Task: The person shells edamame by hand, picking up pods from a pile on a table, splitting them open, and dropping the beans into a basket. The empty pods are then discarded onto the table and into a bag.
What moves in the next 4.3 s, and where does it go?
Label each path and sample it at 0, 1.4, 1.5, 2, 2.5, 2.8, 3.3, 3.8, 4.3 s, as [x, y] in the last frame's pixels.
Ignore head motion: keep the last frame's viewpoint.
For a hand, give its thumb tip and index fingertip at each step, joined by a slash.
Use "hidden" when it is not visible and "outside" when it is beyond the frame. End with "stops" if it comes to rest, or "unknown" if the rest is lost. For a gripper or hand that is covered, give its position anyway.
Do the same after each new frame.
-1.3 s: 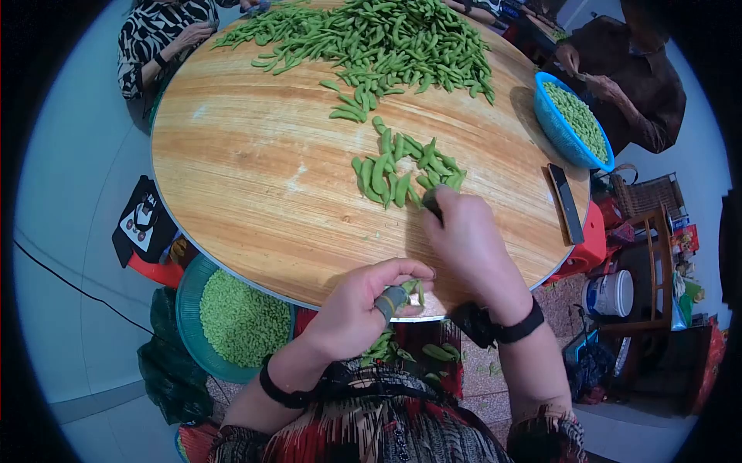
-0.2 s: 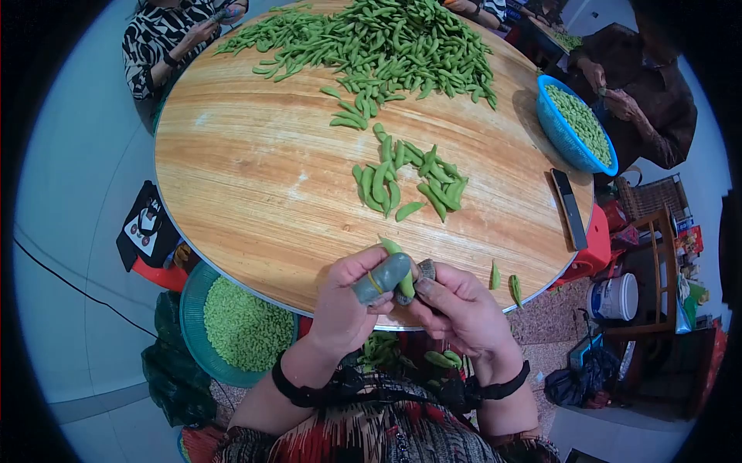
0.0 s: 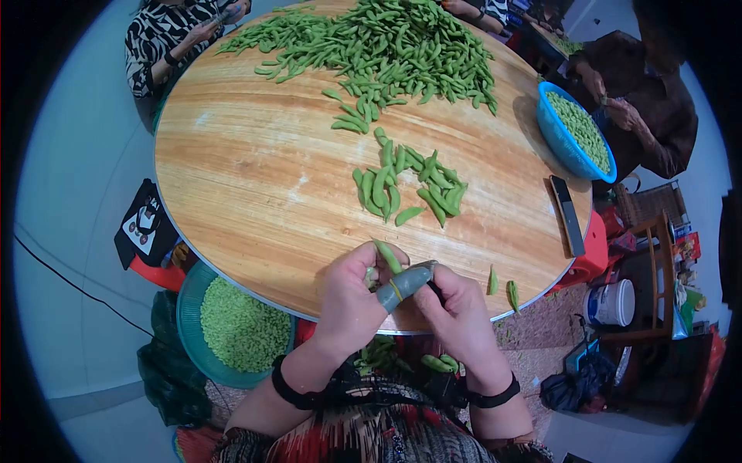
small dark metal shelling blade: [434, 275] [429, 255] [427, 250] [428, 264] [428, 277] [432, 278] [462, 209] [443, 221] [420, 282]
green edamame pod: [392, 262] [397, 295] [390, 287] hidden hidden hidden hidden hidden hidden
short green edamame pod: [409, 215] [409, 215] [409, 215] [410, 212] [402, 270] [412, 283] [421, 311] hidden hidden
green edamame pod: hidden hidden hidden hidden hidden hidden hidden [430, 214] [397, 279]
left hand: [407, 270]/[408, 258] [393, 289]/[400, 265] [383, 288]/[389, 259] [361, 256]/[369, 245] [401, 267]/[407, 261] [416, 297]/[416, 280] [402, 296]/[427, 284] [399, 276]/[406, 245] [393, 266]/[400, 259]
right hand: [417, 281]/[411, 290] [423, 258]/[416, 268] [417, 252]/[410, 260] [407, 222]/[426, 216] [430, 288]/[425, 309] [430, 289]/[423, 303] [453, 221]/[469, 222] [439, 232]/[453, 222] [422, 293]/[414, 313]

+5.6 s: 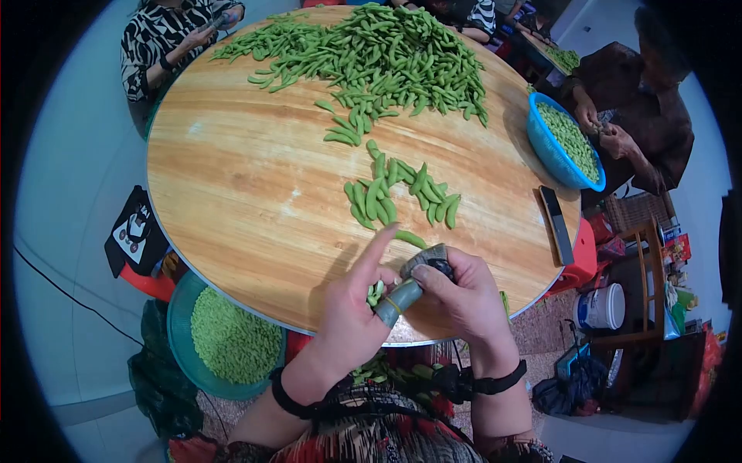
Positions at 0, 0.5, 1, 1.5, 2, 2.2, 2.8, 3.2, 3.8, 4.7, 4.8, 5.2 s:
small dark metal shelling blade: [432, 259] [421, 308] [425, 269] [416, 295] [420, 286] [422, 265] [405, 275] [409, 279] [461, 213] [436, 281] [437, 283] [428, 273]
green edamame pod: [394, 287] [419, 356] hidden hidden hidden hidden hidden hidden hidden hidden hidden hidden
long green edamame pod: [409, 238] [409, 238] [390, 261] [398, 300] [391, 284] [398, 273] [387, 267] [377, 274] hidden hidden hidden hidden
green edamame pod: hidden hidden hidden hidden hidden hidden hidden hidden [452, 205] [419, 291] [422, 294] [396, 268]
left hand: [406, 286]/[399, 239] [371, 273]/[370, 256] [396, 294]/[409, 270] [393, 285]/[394, 279] [404, 284]/[400, 267] [394, 269]/[391, 243] [379, 292]/[388, 246] [282, 305]/[301, 275] [225, 323]/[222, 305] [407, 277]/[414, 269] [412, 277]/[420, 269] [401, 289]/[400, 263]
right hand: [419, 267]/[410, 269] [426, 291]/[419, 303] [411, 281]/[411, 284] [419, 303]/[405, 319] [413, 295]/[403, 309] [418, 275]/[420, 291] [386, 293]/[401, 295] [385, 293]/[387, 296] [453, 218]/[471, 219] [433, 293]/[425, 307] [433, 294]/[425, 308] [426, 281]/[426, 291]

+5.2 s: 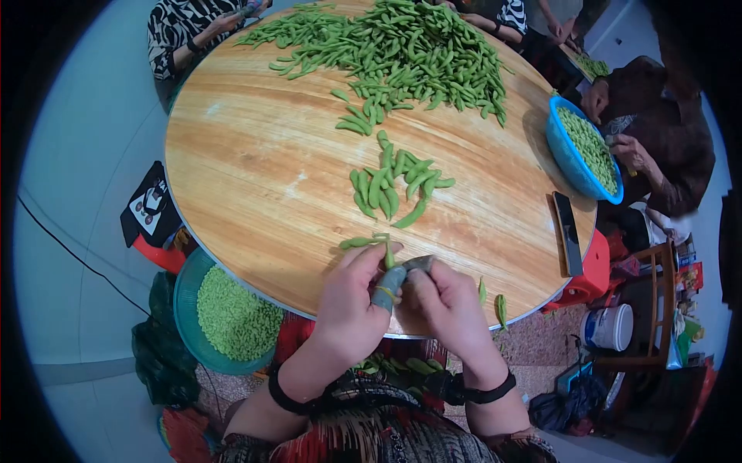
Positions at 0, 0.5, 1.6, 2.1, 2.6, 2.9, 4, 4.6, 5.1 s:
small dark metal shelling blade: [421, 266] [413, 257] [417, 269] [408, 274] [391, 278] [382, 287] [427, 225] [423, 274] [408, 282]
green edamame pod: [390, 258] [396, 262] [401, 309] hidden hidden hidden hidden hidden hidden
green edamame pod: [359, 242] [359, 242] [391, 277] [381, 269] [355, 259] [363, 279] [372, 288] hidden hidden
long curved edamame pod: [412, 215] [412, 215] [412, 215] [412, 215] [412, 215] [412, 215] [412, 228] [390, 270] [382, 278]
left hand: [392, 279]/[395, 253] [377, 289]/[381, 242] [381, 283]/[387, 262] [385, 275]/[393, 272] [371, 267]/[369, 270] [363, 277]/[359, 282] [357, 289]/[374, 274] [391, 282]/[394, 263] [381, 278]/[385, 266]
right hand: [417, 273]/[418, 284] [396, 273]/[401, 273] [403, 281]/[405, 293] [407, 279]/[394, 296] [386, 287]/[378, 306] [381, 291]/[369, 299] [426, 243]/[435, 232] [405, 293]/[403, 292] [402, 290]/[395, 309]

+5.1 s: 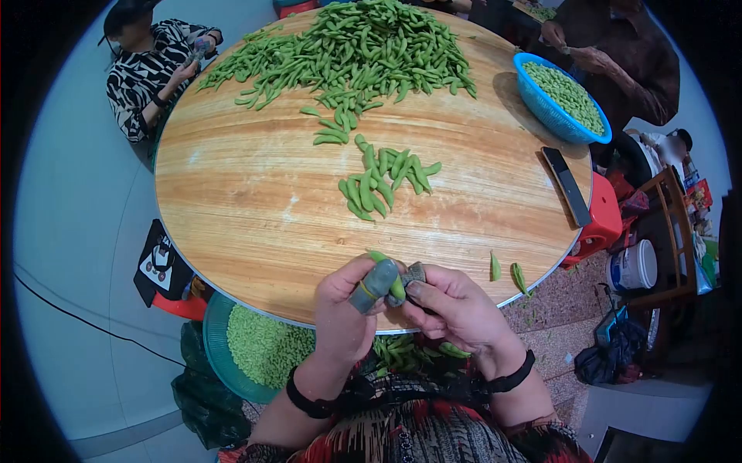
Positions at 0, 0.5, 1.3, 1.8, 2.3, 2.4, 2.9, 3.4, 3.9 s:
small dark metal shelling blade: [415, 274] [411, 259] [423, 213] [421, 243] [410, 264] [409, 268] [413, 259] [442, 234] [418, 253]
long curved edamame pod: [391, 277] [378, 252] hidden hidden hidden hidden hidden hidden hidden
green edamame pod: hidden hidden [387, 215] [396, 269] [385, 268] [388, 275] [382, 257] [405, 263] [404, 304]
left hand: [388, 277]/[389, 264] [380, 273]/[385, 254] [400, 292]/[405, 269] [386, 281]/[396, 245] [384, 270]/[392, 259] [386, 275]/[394, 268] [391, 263]/[385, 259] [394, 270]/[392, 246] [403, 299]/[394, 284]
right hand: [411, 284]/[409, 304] [407, 267]/[407, 290] [409, 225]/[421, 217] [404, 261]/[405, 266] [409, 274]/[413, 298] [409, 274]/[408, 293] [403, 270]/[408, 271] [418, 244]/[423, 230] [406, 274]/[395, 258]

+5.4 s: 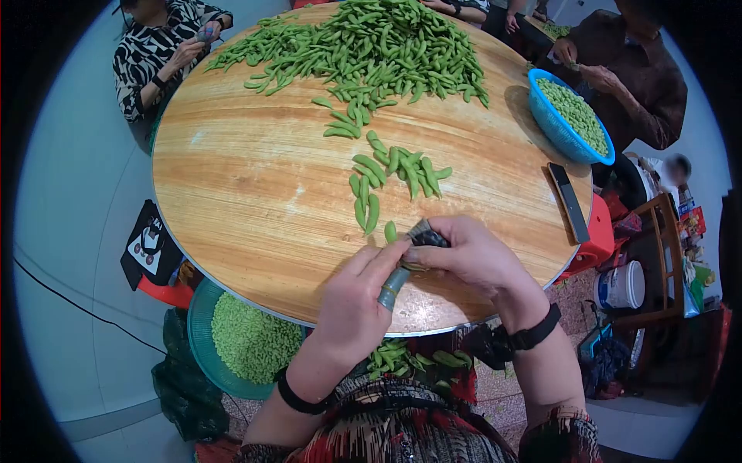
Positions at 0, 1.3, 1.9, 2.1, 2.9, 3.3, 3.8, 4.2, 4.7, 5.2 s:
small dark metal shelling blade: [424, 235] [420, 230] [428, 213] [432, 218] [449, 240] [438, 251] [434, 261] [438, 259] [440, 280] hidden
plump green edamame pod: [392, 234] [387, 228] [415, 243] [420, 252] [408, 236] [404, 233] [401, 243] [399, 236] [409, 282] hidden
left hand: [390, 273]/[404, 240] [402, 237]/[396, 219] [414, 255]/[410, 206] [412, 266]/[411, 214] [404, 264]/[407, 234] [400, 255]/[408, 245] [414, 261]/[414, 255] [410, 257]/[410, 245] [327, 270]/[337, 245] [179, 312]/[167, 297]
right hand: [411, 254]/[410, 255] [414, 242]/[409, 250] [421, 220]/[417, 225] [417, 232]/[419, 228] [438, 242]/[431, 244] [423, 254]/[421, 265] [435, 270]/[426, 284] [423, 268]/[418, 271] [443, 268]/[441, 274] [396, 265]/[406, 250]

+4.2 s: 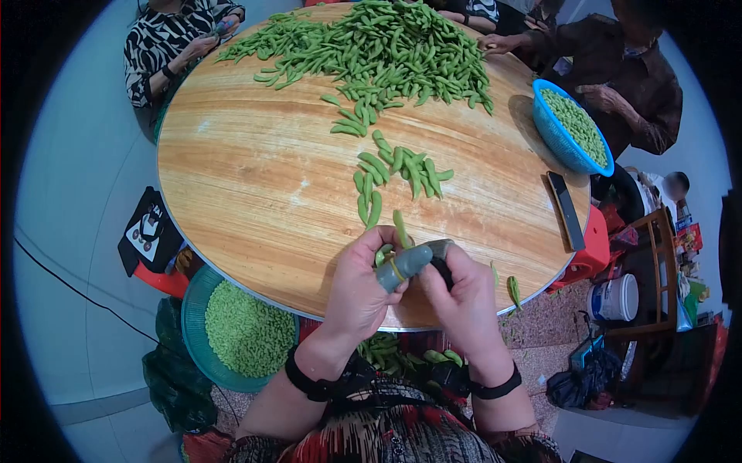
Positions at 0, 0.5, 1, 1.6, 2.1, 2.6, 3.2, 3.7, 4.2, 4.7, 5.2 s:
small dark metal shelling blade: [438, 255] [439, 275] hidden hidden [418, 263] [417, 270] [415, 257] [433, 264] [432, 272] [428, 261] [414, 272]
plump green edamame pod: [401, 230] [408, 276] hidden hidden hidden hidden hidden hidden hidden hidden hidden
slender green edamame pod: [374, 210] [374, 210] [374, 210] [376, 226] [395, 261] [399, 274] [385, 250] [386, 253] [406, 292] [395, 258] [385, 264]
left hand: [411, 250]/[412, 240] [329, 260]/[340, 236] [176, 297]/[165, 281] [307, 234]/[339, 235] [383, 253]/[390, 243] [396, 267]/[400, 264] [398, 261]/[394, 233] [391, 274]/[365, 215] [392, 290]/[407, 234] [385, 256]/[395, 245] [393, 262]/[388, 262]
right hand: [423, 263]/[417, 265] [443, 263]/[440, 269] [395, 260]/[406, 246] [392, 226]/[394, 211] [416, 273]/[419, 295] [412, 281]/[412, 301] [410, 266]/[402, 277] [427, 262]/[431, 243] [420, 295]/[439, 294] [414, 271]/[420, 273] [416, 278]/[406, 295]

